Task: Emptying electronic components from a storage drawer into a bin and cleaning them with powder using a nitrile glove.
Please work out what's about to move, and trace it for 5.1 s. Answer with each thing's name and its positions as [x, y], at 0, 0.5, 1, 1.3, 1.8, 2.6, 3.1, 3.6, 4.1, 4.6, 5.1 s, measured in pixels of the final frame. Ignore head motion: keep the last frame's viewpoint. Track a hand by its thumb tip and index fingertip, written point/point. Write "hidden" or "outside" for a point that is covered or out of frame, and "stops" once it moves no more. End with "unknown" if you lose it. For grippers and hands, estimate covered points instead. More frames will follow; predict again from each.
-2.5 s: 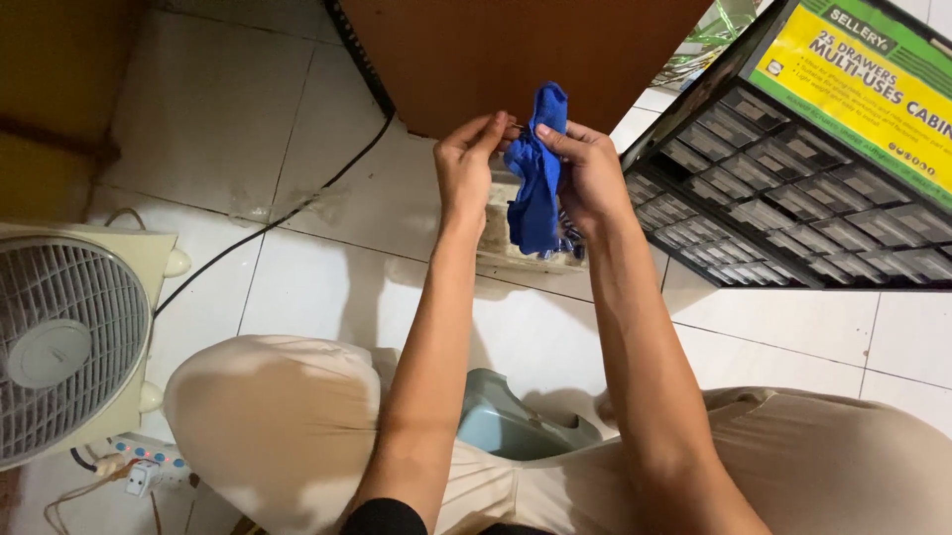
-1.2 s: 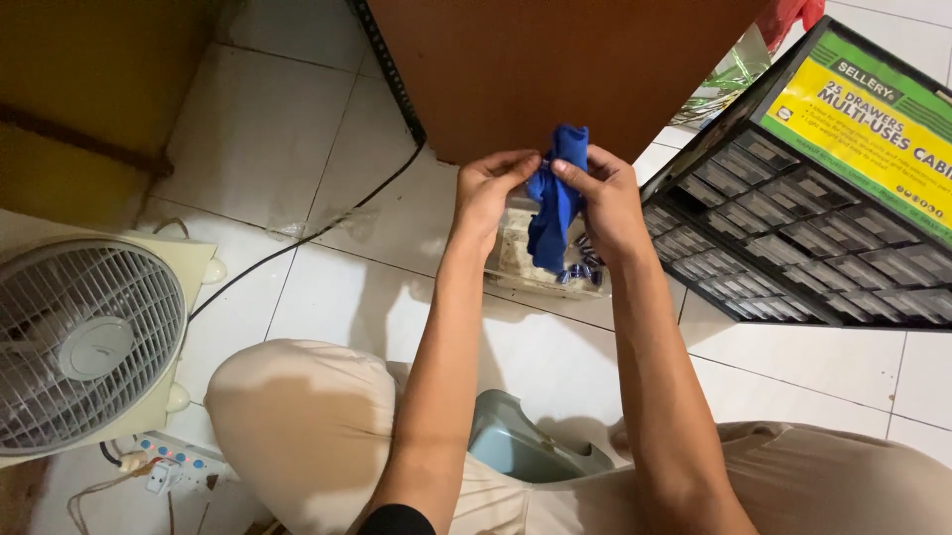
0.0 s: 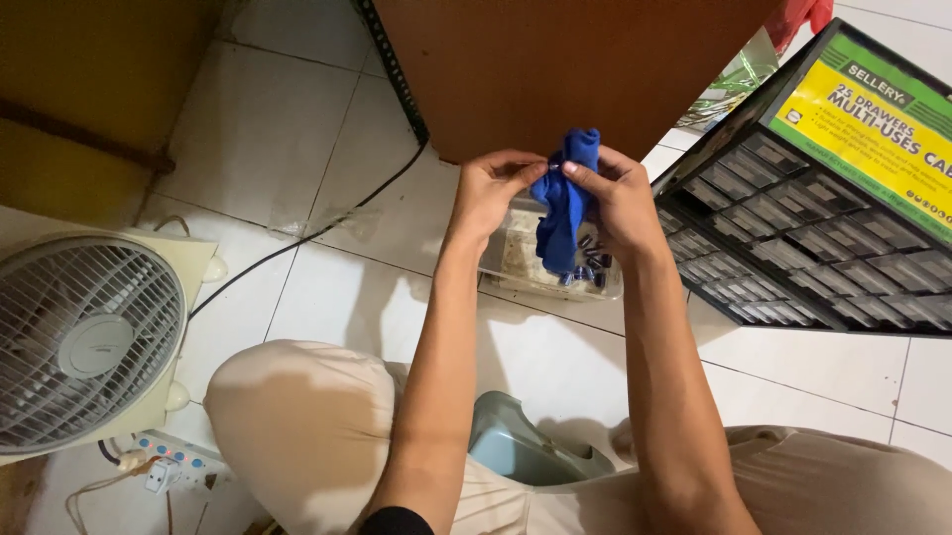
blue cloth: [565, 201] [573, 197] [559, 205] [571, 218] [557, 234] [597, 242] [602, 232] [606, 241] [599, 248] [605, 243] [604, 238]
left hand: [551, 163]/[545, 155] [552, 170]/[545, 155] [527, 188]/[526, 176] [530, 206]/[520, 198] [529, 220]/[510, 214] [569, 222]/[538, 218] [574, 217]/[549, 223] [577, 223]/[546, 226] [578, 225]/[540, 223] [571, 219]/[533, 220] [578, 215]/[553, 226]
right hand: [555, 167]/[565, 162] [559, 166]/[568, 166] [563, 179]/[542, 165] [567, 190]/[562, 186] [547, 212]/[546, 214] [598, 221]/[592, 213] [608, 211]/[600, 203] [603, 215]/[606, 210] [590, 231]/[590, 221] [596, 227]/[593, 213] [601, 206]/[607, 205]

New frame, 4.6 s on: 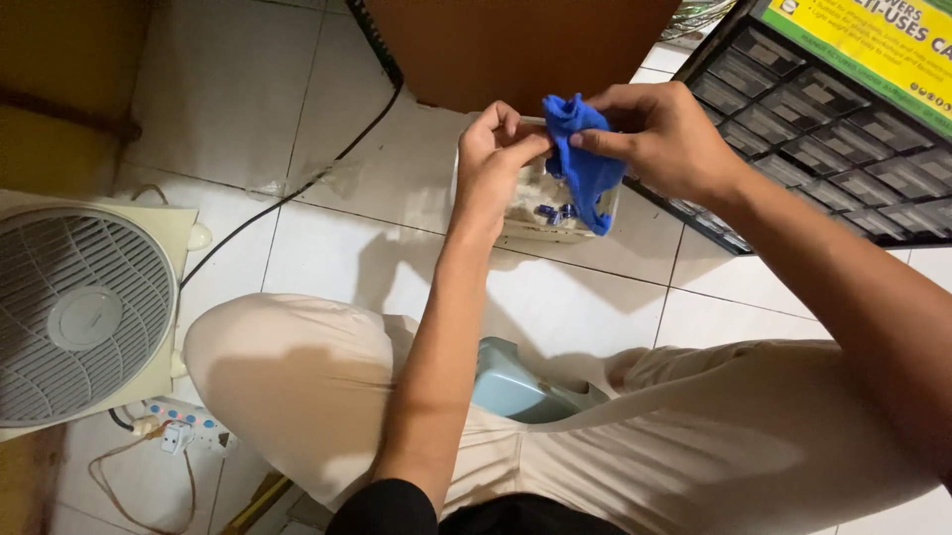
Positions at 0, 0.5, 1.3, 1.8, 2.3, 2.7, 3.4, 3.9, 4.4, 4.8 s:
blue cloth: [585, 160] [583, 155] [583, 151] [577, 149] [574, 151] [581, 173] [585, 144] [595, 158] [589, 146] [584, 136]
left hand: [547, 137]/[506, 141] [554, 131]/[527, 144] [556, 130]/[529, 115] [544, 128]/[527, 118] [546, 128]/[522, 108] [549, 130]/[515, 121] [552, 120]/[521, 107] [558, 132]/[557, 111] [561, 129]/[556, 108] [555, 124]/[531, 90]
right hand: [574, 144]/[571, 128] [578, 120]/[585, 118] [578, 133]/[576, 116] [570, 127]/[570, 117] [568, 128]/[572, 122] [587, 127]/[585, 126] [573, 124]/[574, 119] [575, 131]/[569, 129] [572, 114]/[575, 111] [565, 114]/[564, 108]

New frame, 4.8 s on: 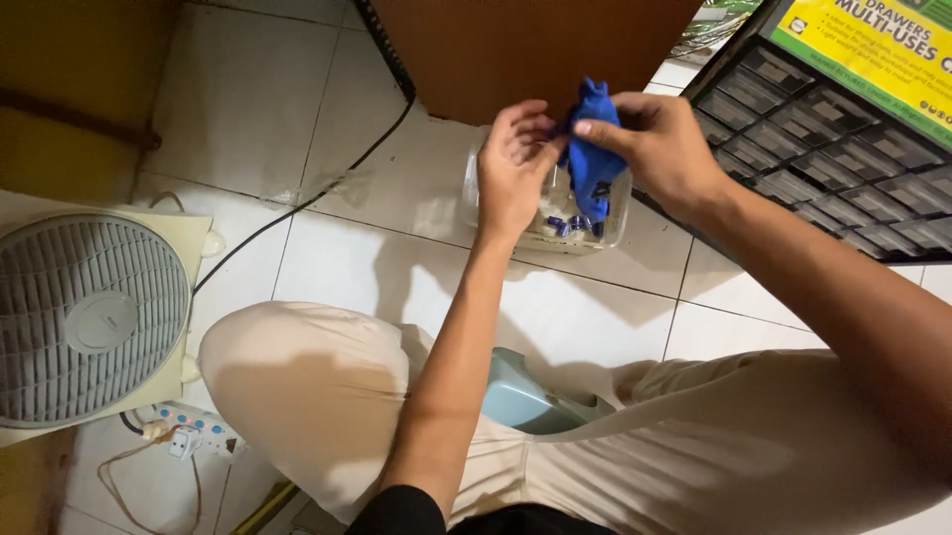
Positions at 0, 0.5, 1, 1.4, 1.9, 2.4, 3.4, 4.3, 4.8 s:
blue cloth: [593, 152] [619, 132] [616, 147] [615, 155] [620, 150] [603, 151] [621, 131] [558, 149] [555, 172]
small blue capacitor: hidden [501, 148] [501, 160] [501, 169] stops
small dark capacitor: hidden hidden hidden hidden hidden [576, 129] [593, 100] [532, 120] hidden
left hand: [565, 139]/[542, 106] [507, 154]/[507, 142] [529, 186]/[544, 176] [547, 212]/[556, 214] [550, 204]/[565, 204] [574, 132]/[570, 118] [588, 105]/[583, 115] [524, 124]/[529, 118] [530, 141]/[532, 144]
right hand: [575, 130]/[574, 125] [604, 110]/[612, 116] [605, 123]/[611, 129] [601, 132]/[615, 140] [610, 124]/[615, 130] [586, 129]/[583, 129] [603, 104]/[608, 109] [527, 129]/[534, 131] [540, 141]/[545, 139]

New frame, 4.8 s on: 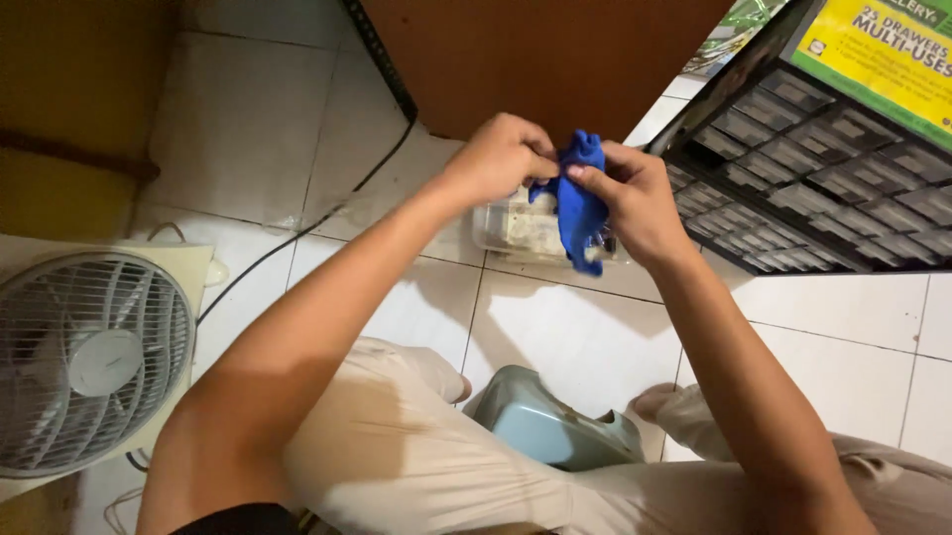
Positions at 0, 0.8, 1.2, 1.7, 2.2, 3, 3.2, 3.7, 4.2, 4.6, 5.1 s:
blue cloth: [579, 201] [571, 179] [563, 184] [558, 171] [578, 176] [565, 182] [562, 190] [569, 179] [564, 178] [568, 172] [561, 181]
left hand: [551, 170]/[552, 173] [535, 148]/[536, 144] [536, 152]/[531, 159] [537, 154]/[537, 147] [546, 158]/[554, 145] [536, 158]/[541, 161] [532, 158]/[533, 156] [532, 146]/[534, 141] stops
right hand: [563, 171]/[567, 169] [566, 155]/[561, 141] [560, 156]/[550, 149] [551, 152]/[554, 145] [573, 140]/[566, 140] [550, 159]/[558, 149] [544, 155]/[554, 147] [556, 134]/[561, 136] [562, 134]/[565, 138] [565, 129]/[562, 136] [551, 141]/[555, 140]

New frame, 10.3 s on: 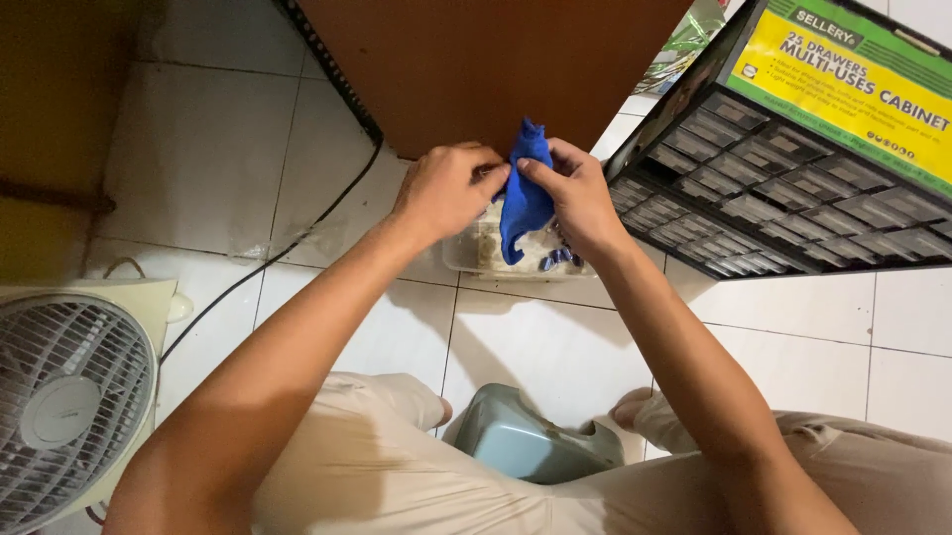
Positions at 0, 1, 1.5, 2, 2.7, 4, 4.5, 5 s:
blue cloth: [527, 192] [526, 193] [525, 192] [527, 190] [525, 191] [519, 201] [521, 210] [517, 213]
left hand: [509, 170]/[503, 174] [498, 168]/[503, 164] [500, 166]/[503, 164] [509, 159]/[496, 167] [503, 176]/[503, 168] [497, 175]/[506, 146] [499, 178]/[503, 146] [484, 154]/[485, 136]
right hand: [516, 162]/[521, 161] [511, 161]/[518, 158] [517, 159]/[520, 157] [522, 156]/[523, 158] [509, 164]/[513, 162] [500, 180]/[512, 187] [500, 184]/[515, 194] [501, 193]/[518, 199]

